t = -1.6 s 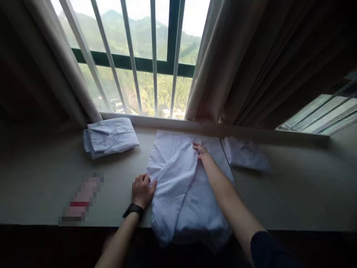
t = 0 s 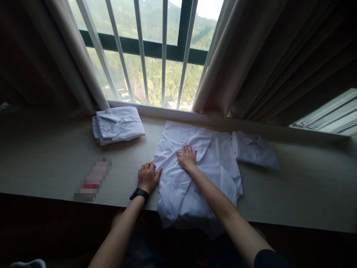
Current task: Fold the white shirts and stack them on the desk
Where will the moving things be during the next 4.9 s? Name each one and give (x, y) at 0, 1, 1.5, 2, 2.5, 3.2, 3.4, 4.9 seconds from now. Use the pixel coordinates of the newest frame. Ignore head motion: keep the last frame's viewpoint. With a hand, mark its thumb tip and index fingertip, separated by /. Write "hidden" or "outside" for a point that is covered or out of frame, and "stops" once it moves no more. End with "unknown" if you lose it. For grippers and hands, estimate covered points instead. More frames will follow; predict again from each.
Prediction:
white collared shirt: (198, 176) (196, 177) (196, 177) (198, 173) (200, 179) (200, 194) (199, 190) (207, 181)
left hand: (160, 169)/(156, 169) (161, 169)/(157, 169) (161, 169)/(157, 168) (158, 170)/(157, 166) (163, 214)/(158, 208) (172, 236)/(169, 234) (172, 248)/(169, 246) (192, 174)/(191, 164)
right hand: (177, 152)/(182, 146) (209, 137)/(209, 133) (207, 132)/(208, 127) (172, 187)/(174, 174) (174, 189)/(175, 177) (174, 187)/(177, 174) (174, 181)/(179, 169) (189, 169)/(187, 161)

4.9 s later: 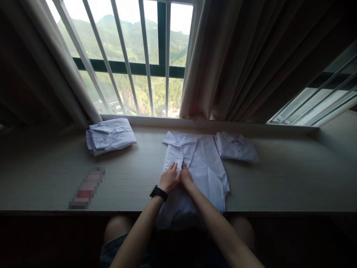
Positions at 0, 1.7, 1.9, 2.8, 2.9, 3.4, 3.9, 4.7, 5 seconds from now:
white collared shirt: (194, 179) (193, 180) (192, 180) (191, 182) (192, 183) (190, 181) (189, 180) (186, 180) (186, 180)
right hand: (178, 170)/(177, 163) (189, 132)/(190, 130) (212, 148)/(214, 145) (213, 205)/(219, 201) (214, 208)/(219, 206) (226, 188)/(229, 190) (220, 184)/(220, 185) (219, 180)/(221, 183) (219, 181)/(220, 182)

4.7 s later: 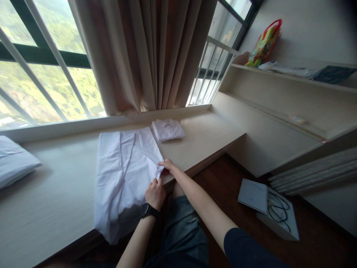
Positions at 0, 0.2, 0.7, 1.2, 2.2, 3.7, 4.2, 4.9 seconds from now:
white collared shirt: (127, 179) (127, 179) (126, 182) (126, 185) (123, 181) (118, 186) (119, 190) (117, 191)
left hand: (159, 187)/(161, 186) (161, 190)/(162, 188) (156, 195)/(159, 193) (157, 200)/(158, 194) (149, 211)/(148, 192) (135, 219)/(130, 209) (134, 233)/(131, 237) (93, 253)/(87, 242)

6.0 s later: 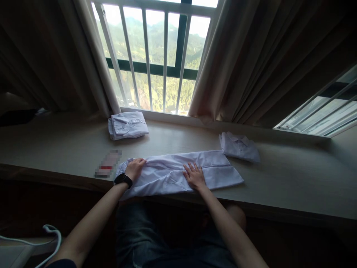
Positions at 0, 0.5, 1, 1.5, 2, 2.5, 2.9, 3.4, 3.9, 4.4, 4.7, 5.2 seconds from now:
white collared shirt: (180, 173) (181, 175) (177, 175) (190, 171) (192, 171) (191, 172) (188, 171) (185, 169) (185, 169) (187, 169) (185, 168) (172, 167)
left hand: (142, 166)/(147, 163) (148, 165)/(150, 160) (158, 175)/(159, 167) (171, 170)/(174, 165) (170, 173)/(173, 165) (167, 167)/(169, 156) (169, 165)/(171, 158) (168, 164)/(170, 157) (198, 174)/(199, 166) (195, 175)/(197, 167) (194, 175)/(196, 168) (191, 175)/(195, 167)
right hand: (185, 173)/(184, 165) (189, 175)/(193, 168) (197, 179)/(198, 170) (207, 171)/(208, 167) (177, 158)/(175, 156) (172, 164)/(172, 159) (192, 169)/(191, 162) (248, 182)/(248, 178) (241, 174)/(242, 176) (246, 170)/(247, 173) (234, 159)/(234, 161) (193, 165)/(194, 167)

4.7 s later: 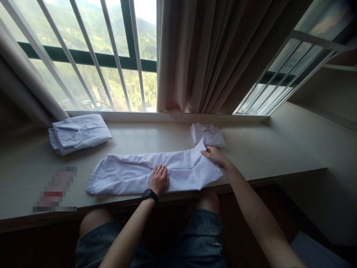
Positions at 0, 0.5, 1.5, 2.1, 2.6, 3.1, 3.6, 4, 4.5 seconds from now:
white collared shirt: (156, 172) (143, 174) (143, 174) stops
left hand: (167, 176)/(169, 168) (165, 177)/(168, 168) (163, 185)/(161, 179) (158, 183)/(156, 176) (158, 185)/(156, 175) (154, 189)/(155, 180) (153, 189)/(154, 182) (154, 186)/(156, 179) (116, 190)/(105, 184)
right hand: (201, 151)/(202, 153) (165, 166)/(167, 167) (158, 171)/(161, 169) (156, 167)/(161, 163) (160, 167)/(159, 166) (156, 168)/(155, 164) (154, 170)/(156, 168) (157, 164)/(157, 163) (149, 178)/(149, 167)

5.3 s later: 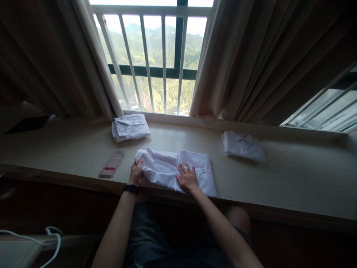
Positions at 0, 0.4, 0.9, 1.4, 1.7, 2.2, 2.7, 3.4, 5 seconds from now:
white collared shirt: (175, 171) (191, 169) (192, 171) (197, 170) (197, 171) (198, 172) (197, 176) stops
left hand: (145, 158)/(145, 157) (198, 162)/(200, 155) (207, 190)/(207, 170) (183, 185)/(187, 173) (183, 186)/(190, 176) (190, 153)/(189, 149) (181, 179)/(177, 177) (182, 166)/(179, 168) (191, 159)/(187, 160)

